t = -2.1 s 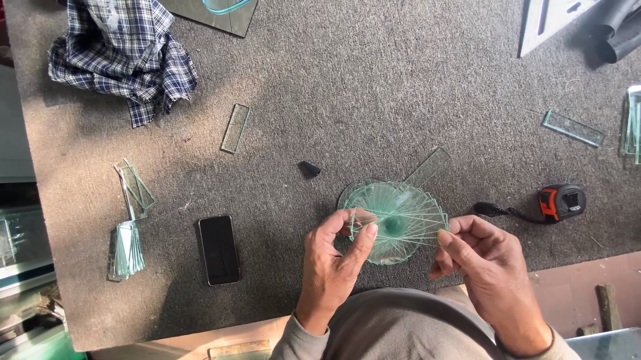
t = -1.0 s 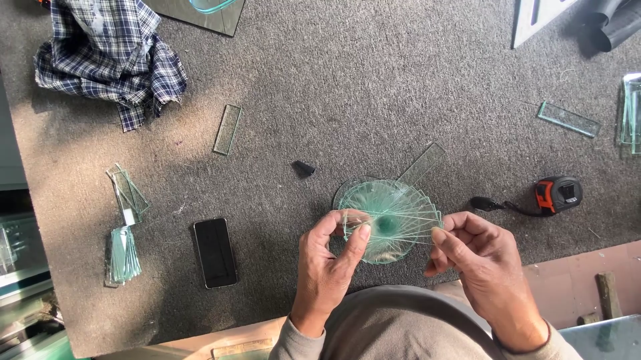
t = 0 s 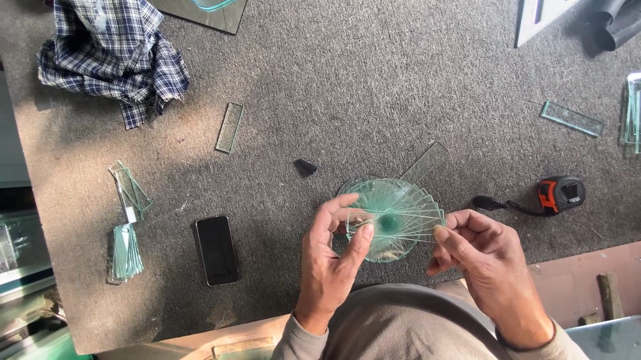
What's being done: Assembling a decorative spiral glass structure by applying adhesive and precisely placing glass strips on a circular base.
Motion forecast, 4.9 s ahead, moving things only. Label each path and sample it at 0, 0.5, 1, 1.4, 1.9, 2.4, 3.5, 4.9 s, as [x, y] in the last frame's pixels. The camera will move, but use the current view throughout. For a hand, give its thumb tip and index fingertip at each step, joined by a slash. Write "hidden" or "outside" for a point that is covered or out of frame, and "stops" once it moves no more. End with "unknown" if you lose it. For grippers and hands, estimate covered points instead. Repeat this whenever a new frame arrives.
left hand: [369, 227]/[360, 202] [368, 229]/[365, 204] [368, 228]/[368, 210] [367, 228]/[367, 209] [368, 228]/[367, 210] [367, 228]/[367, 211] [373, 230]/[371, 209] [350, 220]/[365, 208]
right hand: [439, 232]/[441, 231] [441, 233]/[441, 235] [439, 233]/[441, 232] [440, 232]/[442, 234] [439, 232]/[440, 233] [439, 231]/[443, 234] [455, 236]/[445, 234] [435, 230]/[434, 237]

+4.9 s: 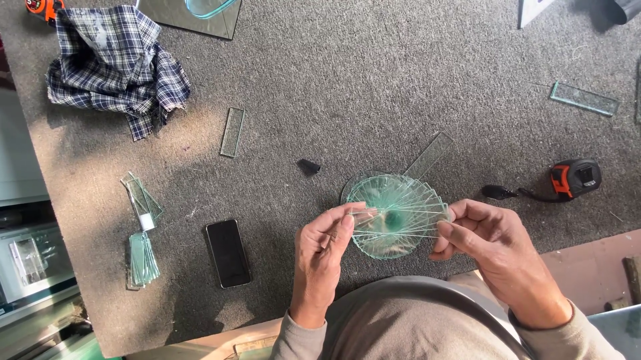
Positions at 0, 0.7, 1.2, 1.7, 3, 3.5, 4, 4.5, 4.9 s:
left hand: [350, 218]/[366, 204] [361, 225]/[369, 206] [359, 223]/[368, 206] [360, 222]/[369, 210] [352, 215]/[368, 206] [353, 215]/[368, 205] [344, 212]/[368, 206] [357, 224]/[369, 206] [360, 224]/[369, 207]

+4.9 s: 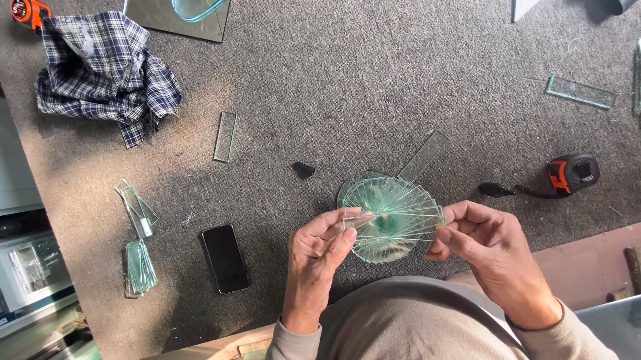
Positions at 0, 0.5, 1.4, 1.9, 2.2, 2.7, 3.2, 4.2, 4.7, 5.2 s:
left hand: [354, 231]/[362, 212] [354, 228]/[364, 213] [330, 223]/[358, 214] [350, 227]/[361, 214] [355, 230]/[361, 207] [379, 235]/[370, 212] [375, 229]/[373, 216] [369, 221]/[369, 220] stops

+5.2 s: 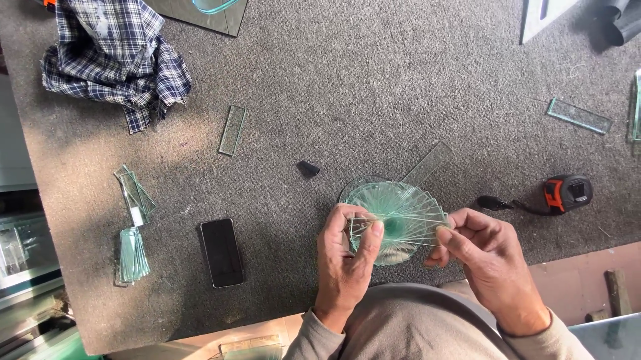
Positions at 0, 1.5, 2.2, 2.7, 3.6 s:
clear rectangular glass strip: [399, 229] [406, 242] [404, 253] [403, 251] [402, 248]
left hand: [376, 223]/[374, 221] [374, 221]/[357, 215] [371, 216]/[343, 203] [374, 218]/[337, 194] [374, 221]/[337, 205]
right hand: [441, 233]/[441, 233] [438, 231]/[459, 230] [440, 229]/[461, 215] [439, 229]/[462, 212] [440, 229]/[460, 206]

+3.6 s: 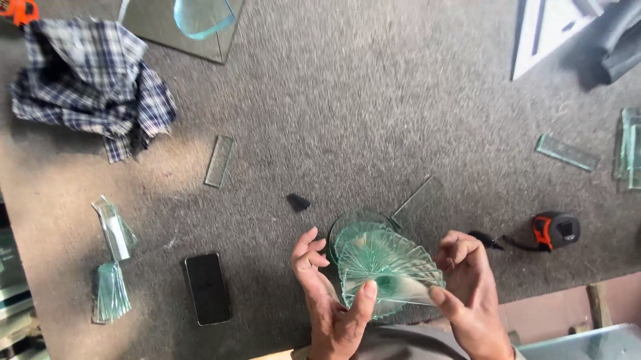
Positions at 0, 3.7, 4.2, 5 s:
clear rectangular glass strip: [394, 289] [410, 276] stops
left hand: [367, 285]/[329, 263] outside/[257, 355] outside [138, 283]/[123, 283]
right hand: [434, 288]/[454, 261] [368, 345]/[369, 337] unknown

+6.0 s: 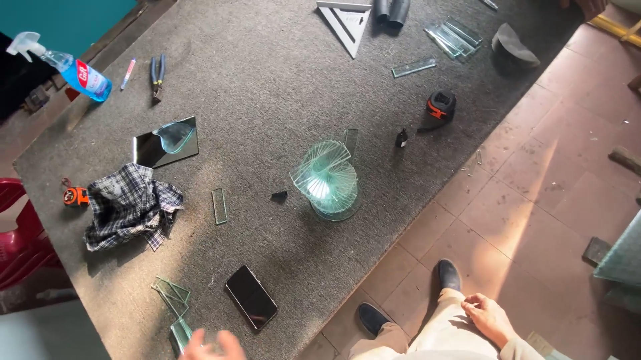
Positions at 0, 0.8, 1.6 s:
left hand: [240, 333]/[223, 329] [392, 285]/[394, 280] [379, 220]/[331, 230]
right hand: [462, 301]/[465, 303] [515, 198]/[514, 200] [466, 184]/[474, 191]

